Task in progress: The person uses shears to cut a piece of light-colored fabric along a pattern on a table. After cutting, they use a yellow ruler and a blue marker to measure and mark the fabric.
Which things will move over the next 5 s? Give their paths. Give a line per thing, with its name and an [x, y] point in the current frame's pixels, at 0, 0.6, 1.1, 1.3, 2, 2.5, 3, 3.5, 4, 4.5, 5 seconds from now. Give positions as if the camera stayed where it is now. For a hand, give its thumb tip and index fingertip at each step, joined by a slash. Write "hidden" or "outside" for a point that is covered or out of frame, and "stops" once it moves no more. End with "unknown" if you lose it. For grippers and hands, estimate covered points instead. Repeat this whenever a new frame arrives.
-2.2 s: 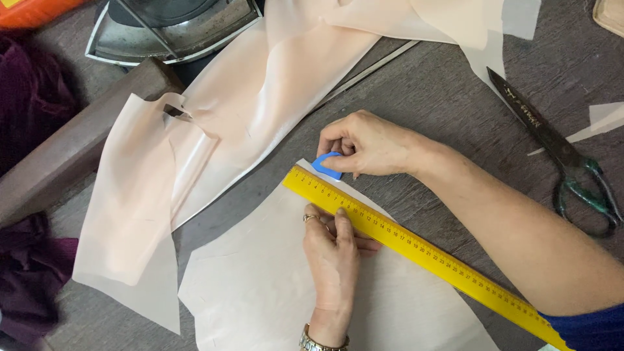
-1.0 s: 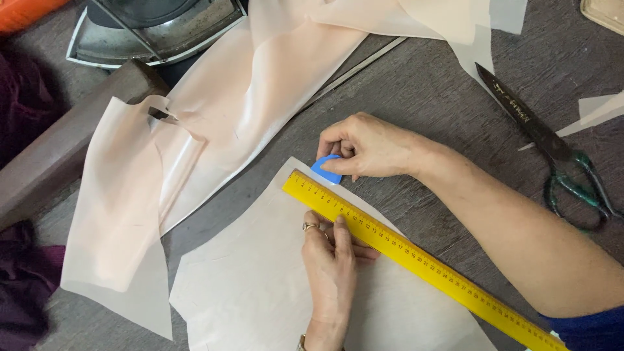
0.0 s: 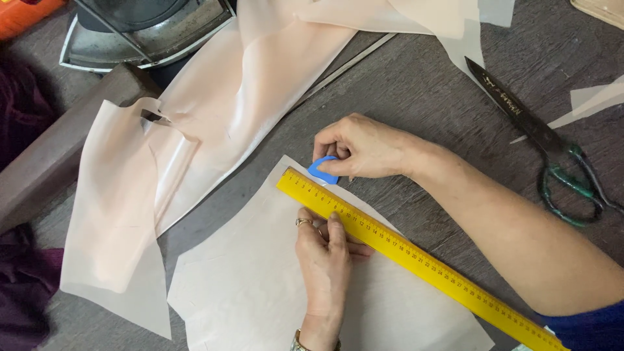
blue tailor's chalk marker: [324, 171] [325, 169] [328, 169] [324, 169] [331, 174] [336, 177] [334, 175] [334, 177] [332, 177] [333, 178] [337, 181]
right hand: [320, 170]/[323, 172] [320, 170]/[322, 171] [322, 171]/[324, 172] [318, 170]/[321, 171] [327, 175]/[330, 174] [331, 177]/[335, 178] [329, 175]/[333, 175] [330, 177]/[334, 176] [328, 177]/[332, 177] [328, 177]/[334, 177] [332, 179]/[338, 180]

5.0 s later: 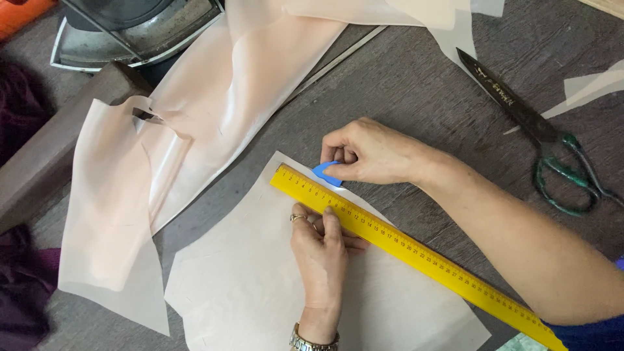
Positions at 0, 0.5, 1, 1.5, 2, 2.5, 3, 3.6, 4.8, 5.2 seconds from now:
yellow ruler: [412, 253] [412, 254] [412, 254] [414, 263] [424, 272] [426, 272] [426, 273] [426, 286] [432, 287] [438, 299]
blue tailor's chalk marker: [329, 175] [334, 177] [335, 178] [353, 186] [353, 186] [353, 187] [354, 191] [380, 206] [391, 218] [392, 214]
left hand: [327, 209]/[323, 220] [327, 210]/[322, 221] [328, 209]/[323, 220] [330, 216]/[327, 226] [342, 223]/[338, 234] [344, 222]/[339, 232] [344, 222]/[339, 231] [349, 232]/[342, 240] [353, 231]/[348, 239] [360, 239]/[354, 249]
right hand: [323, 173]/[330, 174] [332, 176]/[337, 175] [332, 176]/[338, 177] [350, 185]/[356, 186] [352, 183]/[358, 186] [351, 185]/[356, 185] [353, 190]/[359, 191] [373, 205]/[385, 208] [388, 217]/[396, 220] [386, 214]/[397, 217]

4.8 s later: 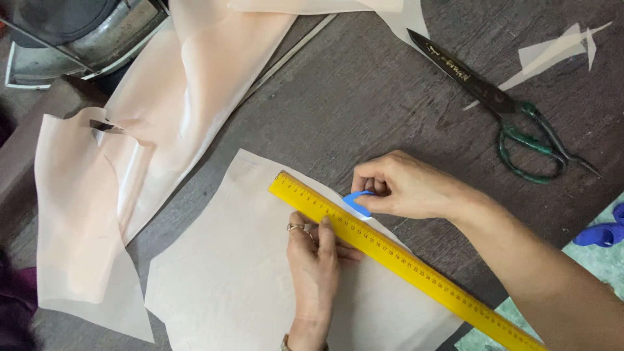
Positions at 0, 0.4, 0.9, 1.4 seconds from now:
yellow ruler: [405, 267] [411, 279] stops

